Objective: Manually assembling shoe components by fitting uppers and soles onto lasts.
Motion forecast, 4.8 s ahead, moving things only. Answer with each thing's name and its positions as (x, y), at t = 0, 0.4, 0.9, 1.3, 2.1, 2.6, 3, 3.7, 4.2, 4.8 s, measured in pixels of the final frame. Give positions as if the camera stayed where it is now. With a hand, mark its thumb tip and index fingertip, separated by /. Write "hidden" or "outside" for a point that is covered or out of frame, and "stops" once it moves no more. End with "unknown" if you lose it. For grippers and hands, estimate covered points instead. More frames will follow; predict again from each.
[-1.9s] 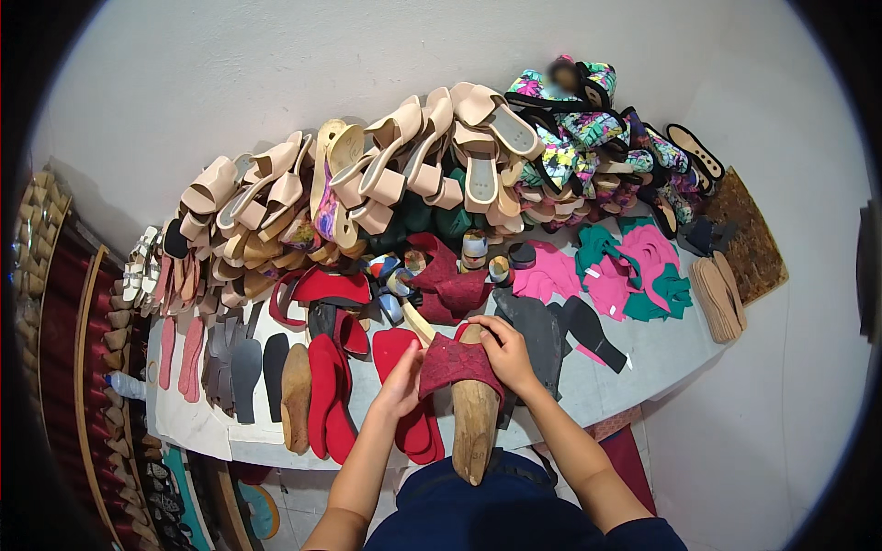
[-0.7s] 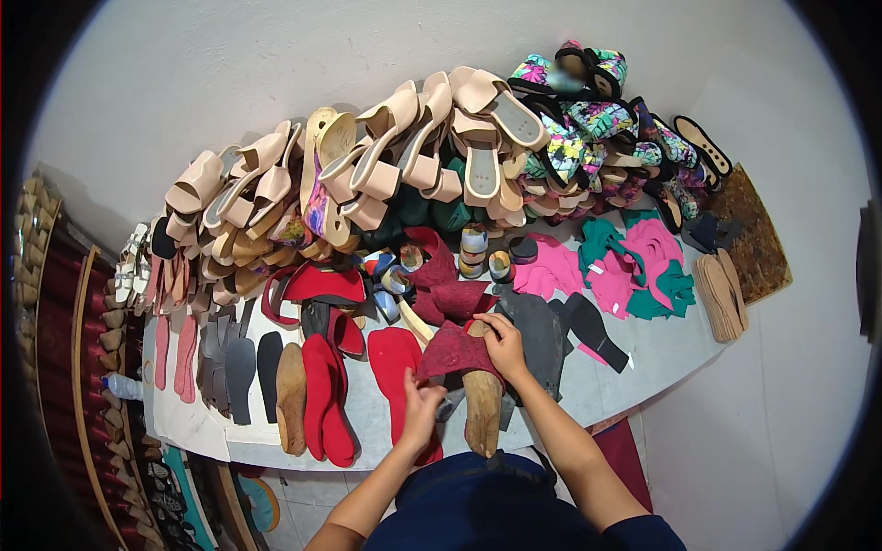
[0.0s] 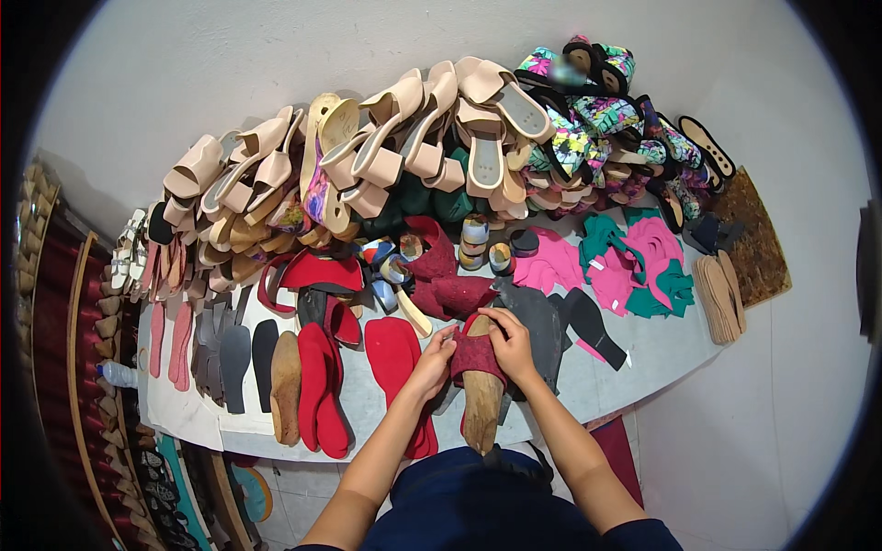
left hand: (454, 340)/(458, 326) (448, 333)/(461, 322) (449, 326)/(470, 326) (457, 329)/(464, 328) (457, 325)/(463, 320) (458, 325)/(466, 323) (454, 321)/(458, 314) stops
right hand: (494, 326)/(484, 312) (490, 327)/(481, 311) (489, 327)/(477, 310) (494, 323)/(491, 304) (500, 323)/(505, 325) (496, 311)/(499, 312) (495, 316)/(492, 323) (492, 359)/(482, 330) (494, 366)/(488, 347) (494, 370)/(493, 357)

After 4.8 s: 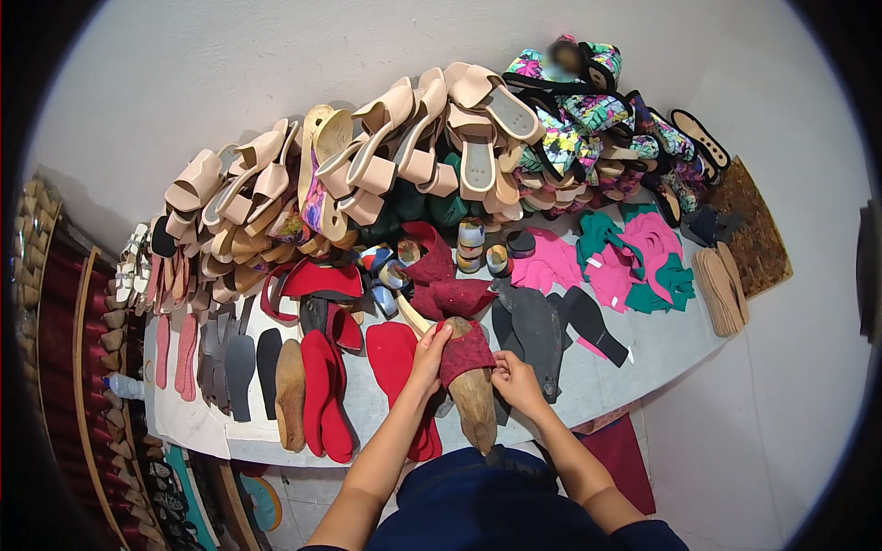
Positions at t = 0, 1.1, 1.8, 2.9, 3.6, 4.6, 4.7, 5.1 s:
maroon fabric shoe upper: (466, 353) (468, 355) (470, 358) (472, 358) stops
right hand: (495, 371)/(494, 358) (495, 378)/(483, 367) (509, 322)/(472, 334) (506, 326)/(479, 327) (486, 311)/(467, 312) (482, 322)/(472, 322) (484, 321)/(474, 321) (484, 321)/(485, 297)

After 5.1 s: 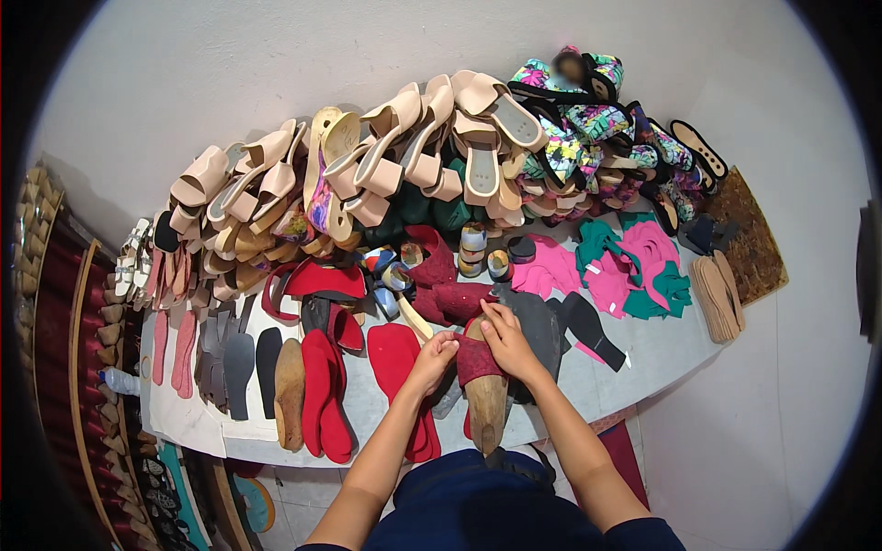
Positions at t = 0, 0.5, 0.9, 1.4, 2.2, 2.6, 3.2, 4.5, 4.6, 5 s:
left hand: (456, 341)/(461, 337) (455, 340)/(463, 337) (455, 336)/(461, 333) (449, 311)/(478, 323) (454, 318)/(477, 321) (438, 353)/(457, 355) (439, 345)/(448, 348) (458, 346)/(468, 334) (462, 345)/(472, 333) (471, 341)/(488, 343)
right hand: (485, 324)/(486, 301) (484, 326)/(477, 320) (483, 325)/(477, 321) (476, 326)/(468, 324) (477, 329)/(466, 323) (482, 325)/(472, 322) (488, 324)/(478, 321) (478, 325)/(468, 323) stops

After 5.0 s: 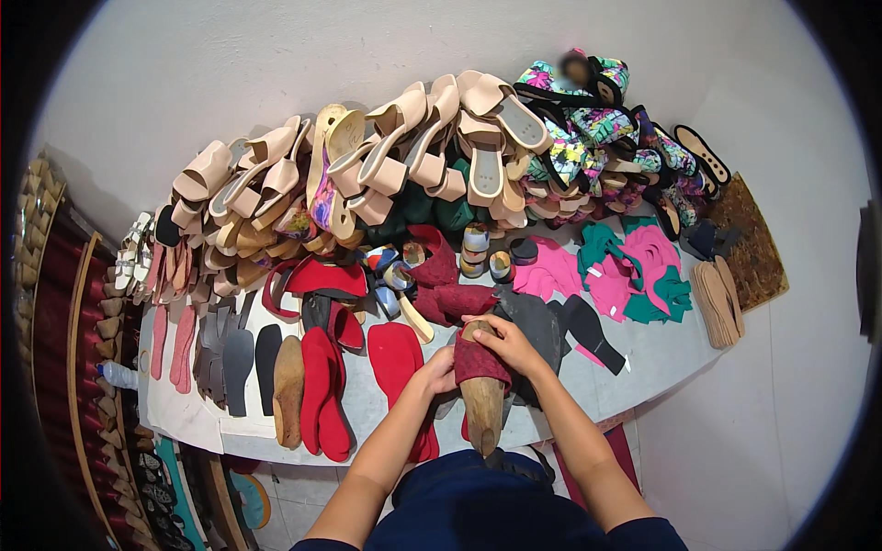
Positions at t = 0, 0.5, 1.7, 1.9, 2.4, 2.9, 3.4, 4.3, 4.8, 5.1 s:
maroon fabric shoe upper: (480, 361) (478, 363) (474, 356) (471, 358) (467, 357) (461, 354) (466, 356) (466, 351) (468, 349) (477, 341)
left hand: (471, 342)/(489, 344) (445, 339)/(460, 337) (474, 362)/(466, 345) (473, 364)/(466, 345) (474, 364)/(469, 346) (468, 360)/(461, 343) (473, 362)/(466, 345) (471, 355)/(470, 339) (450, 344)/(459, 336) (462, 344)/(438, 332)
right hand: (477, 330)/(469, 323) (472, 338)/(468, 327) (513, 331)/(499, 340) (507, 330)/(502, 338) (495, 332)/(498, 354) (506, 339)/(481, 340) (506, 332)/(467, 337) (491, 317)/(472, 323) (488, 363)/(484, 350) (501, 357)/(488, 348)

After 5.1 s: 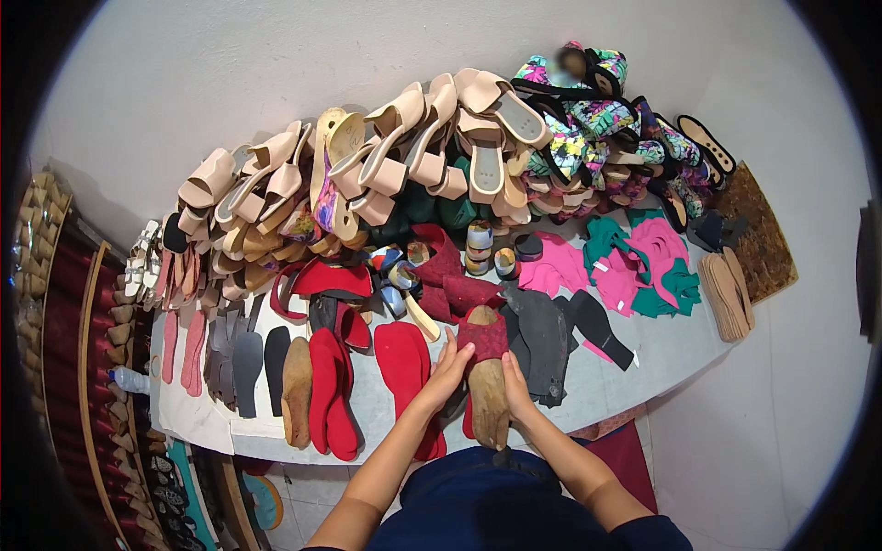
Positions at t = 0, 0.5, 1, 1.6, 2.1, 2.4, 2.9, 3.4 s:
wooden shoe last with red insole: (487, 379) (497, 384) (467, 369) (460, 398) (477, 398) (488, 380) (481, 374) (480, 375)
maroon fabric shoe upper: (482, 339) (483, 338) (468, 333) (440, 370) (475, 353) (470, 347) (481, 342) (478, 343)
left hand: (466, 342)/(444, 330) (433, 339)/(448, 328) (471, 362)/(434, 333) (430, 397)/(479, 366) (461, 375)/(494, 375) (474, 365)/(476, 352) (492, 377)/(480, 355) (494, 383)/(474, 355)
right hand: (507, 354)/(495, 346) (512, 349)/(480, 357) (485, 352)/(501, 330) (495, 351)/(487, 337) (485, 328)/(475, 320) (497, 325)/(499, 312) (524, 320)/(505, 308) (503, 307)/(501, 299)

